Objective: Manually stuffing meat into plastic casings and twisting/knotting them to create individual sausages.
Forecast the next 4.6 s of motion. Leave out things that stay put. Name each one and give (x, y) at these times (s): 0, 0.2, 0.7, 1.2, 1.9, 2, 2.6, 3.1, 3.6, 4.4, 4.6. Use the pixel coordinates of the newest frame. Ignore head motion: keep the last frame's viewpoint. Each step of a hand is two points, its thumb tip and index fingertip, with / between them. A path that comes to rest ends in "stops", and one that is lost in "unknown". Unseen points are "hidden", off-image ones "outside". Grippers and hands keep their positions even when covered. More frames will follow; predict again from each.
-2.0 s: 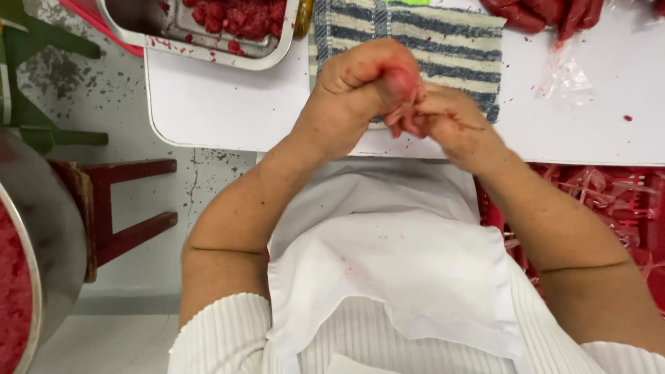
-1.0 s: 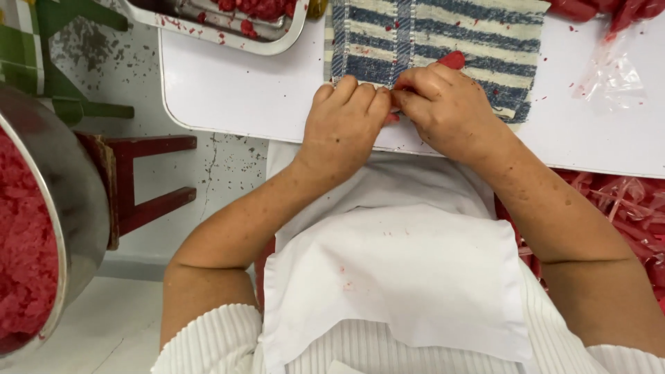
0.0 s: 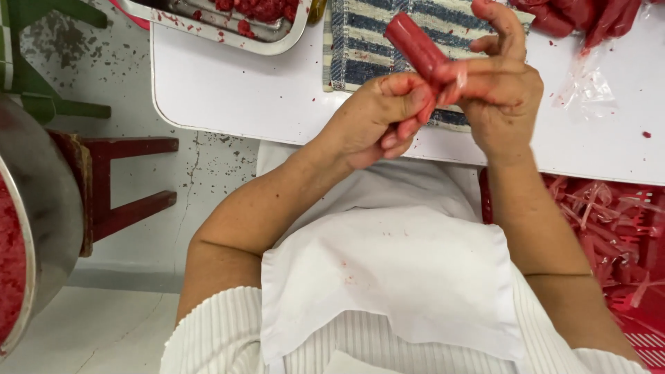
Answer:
red sausage in plastic casing: (416, 47) (423, 94) (427, 94) (435, 80) hidden hidden hidden hidden hidden hidden hidden
red sausage in plastic casing: hidden hidden hidden hidden hidden hidden (444, 123) (470, 120) (485, 120) (485, 120) (490, 119)
yellow-handled pricking tool: (316, 8) (316, 8) (316, 8) (316, 8) (316, 8) (316, 8) (316, 8) (337, 30) (359, 52) (442, 118) (428, 104)
left hand: (433, 91)/(422, 112) (425, 99)/(416, 118) (442, 117)/(420, 91) (428, 77)/(437, 59) (617, 19)/(652, 8) (597, 8)/(614, 13) (470, 124)/(440, 124) (324, 31)/(348, 45) (352, 76)/(356, 37) (438, 119)/(446, 107) (431, 88)/(431, 23)
right hand: (446, 73)/(438, 90) (441, 84)/(427, 100) (442, 117)/(423, 97) (422, 80)/(453, 64) (551, 237)/(557, 208) (518, 230)/(507, 198) (579, 79)/(532, 95) (529, 98)/(499, 111) (576, 74)/(541, 91) (579, 78)/(539, 93) (629, 77)/(583, 93)

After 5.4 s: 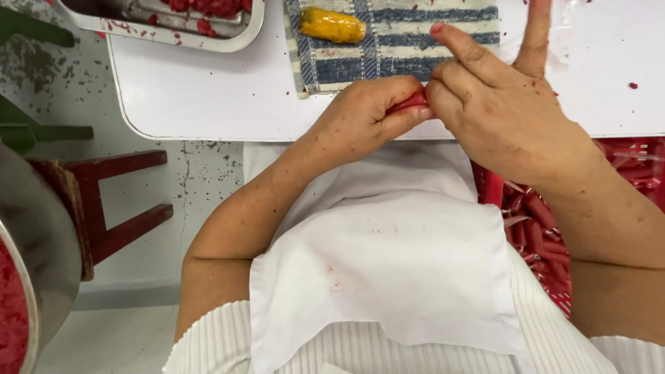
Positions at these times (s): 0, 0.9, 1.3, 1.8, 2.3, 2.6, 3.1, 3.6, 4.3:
red sausage in plastic casing: (405, 104) (324, 126) (237, 190) (392, 75) (433, 84) (417, 52) (397, 158) (412, 39) (421, 76)
left hand: (431, 110)/(396, 118) (326, 135)/(305, 148) (247, 194)/(248, 198) (353, 108)/(346, 36) (441, 79)/(439, 93) (326, 67)/(361, 92) (402, 131)/(400, 128) (417, 71)/(415, 92) (436, 99)/(410, 74)
right hand: (463, 87)/(448, 88) (370, 73)/(381, 67) outside (385, 77)/(388, 92) (441, 81)/(434, 99) (394, 85)/(388, 90) (441, 148)/(436, 145) (435, 59)/(422, 64) (430, 90)/(418, 75)

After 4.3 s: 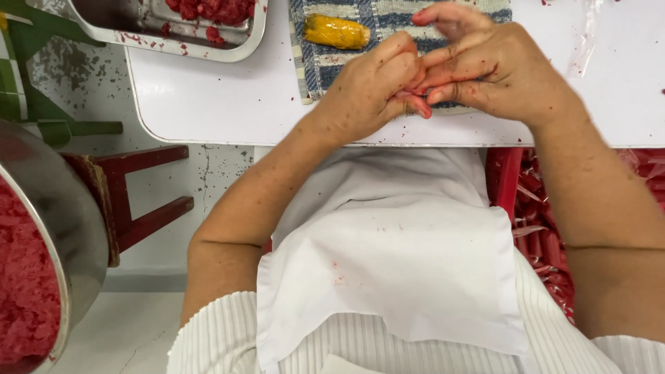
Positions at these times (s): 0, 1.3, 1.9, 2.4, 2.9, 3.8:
red sausage in plastic casing: hidden hidden outside outside (381, 73) (226, 172)
red sausage in plastic casing: hidden hidden (460, 32) (413, 121) stops
right hand: (430, 100)/(418, 84) (510, 191)/(498, 152) outside (466, 9)/outside (410, 36)/(422, 54) outside

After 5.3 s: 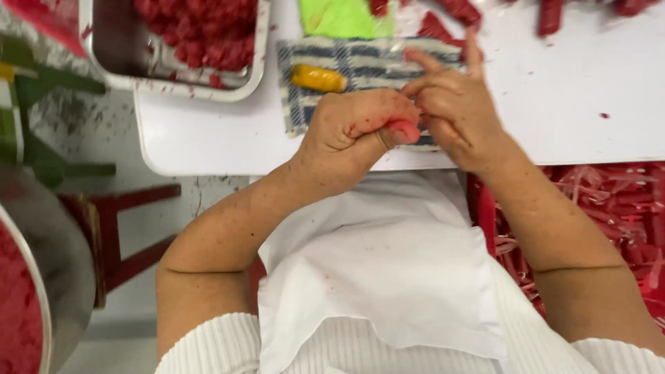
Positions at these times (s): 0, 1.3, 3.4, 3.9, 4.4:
red sausage in plastic casing: (410, 123) (395, 111) hidden hidden hidden
red sausage in plastic casing: hidden hidden (465, 61) (401, 95) (365, 130)
left hand: (418, 135)/(422, 122) (398, 132)/(398, 139) (426, 5)/(410, 5) (407, 107)/(412, 79) (382, 137)/(355, 143)
right hand: (429, 114)/(420, 117) (408, 116)/(404, 130) outside/(522, 28) (505, 81)/(544, 26) (393, 106)/(398, 114)

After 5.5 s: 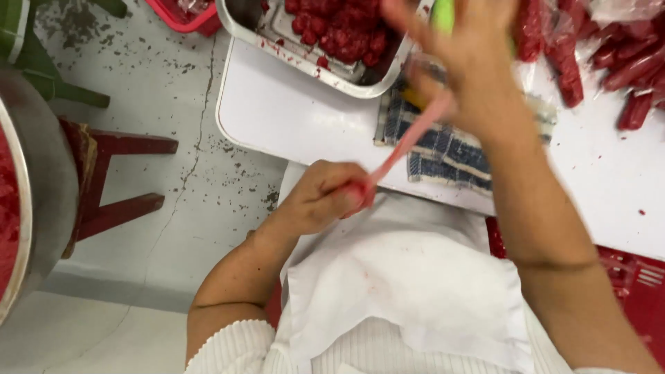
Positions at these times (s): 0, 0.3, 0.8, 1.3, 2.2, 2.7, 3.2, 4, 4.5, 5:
red sausage in plastic casing: (355, 194) (471, 163) (528, 179) (487, 149) (504, 161) (506, 163) (514, 154) hidden hidden hidden
red sausage in plastic casing: hidden hidden hidden hidden hidden hidden hidden hidden (551, 112) (498, 173)
left hand: (363, 192)/(370, 204) (456, 180)/(454, 97) (579, 195)/(562, 195) (440, 185)/(443, 195) (510, 163)/(497, 181) (519, 186)/(494, 157) (509, 153)/(513, 148) (437, 80)/(466, 72) (619, 90)/(608, 98) (504, 188)/(477, 181)
right hand: (406, 52)/outside (469, 157)/(471, 179) (532, 180)/(497, 179) (456, 176)/(447, 169) (526, 158)/(507, 166) (513, 183)/(497, 159) (505, 150)/(527, 137) (597, 197)/(597, 176) (579, 149)/(653, 77) (557, 206)/(544, 149)

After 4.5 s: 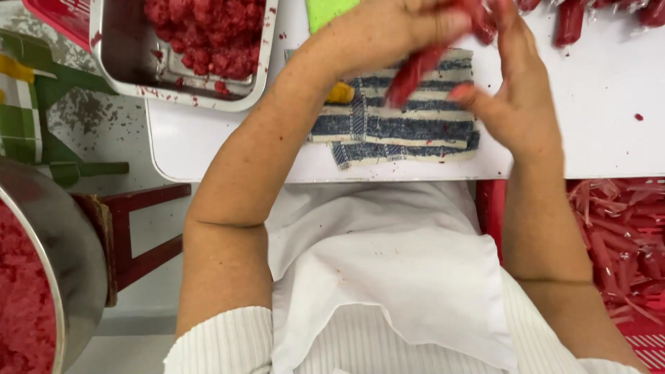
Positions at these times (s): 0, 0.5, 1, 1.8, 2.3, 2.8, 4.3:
red sausage in plastic casing: (418, 66) (368, 150) (359, 156) (401, 149) (399, 151) (400, 134) (242, 197)
yellow-handled pricking tool: (338, 93) (338, 93) (338, 93) (314, 149) (344, 164) (282, 96) (282, 96)
left hand: (463, 22)/(474, 30) (378, 162)/(355, 162) (365, 180)/(354, 157) (298, 159)/(306, 138) (317, 177)/(338, 157) (399, 151)/(403, 84) (243, 191)/(259, 204)
right hand: (457, 96)/outside (413, 169)/(378, 117) (416, 118)/(419, 143) (464, 146)/(447, 146) (466, 152)/(448, 150) (439, 128)/(432, 132) unknown

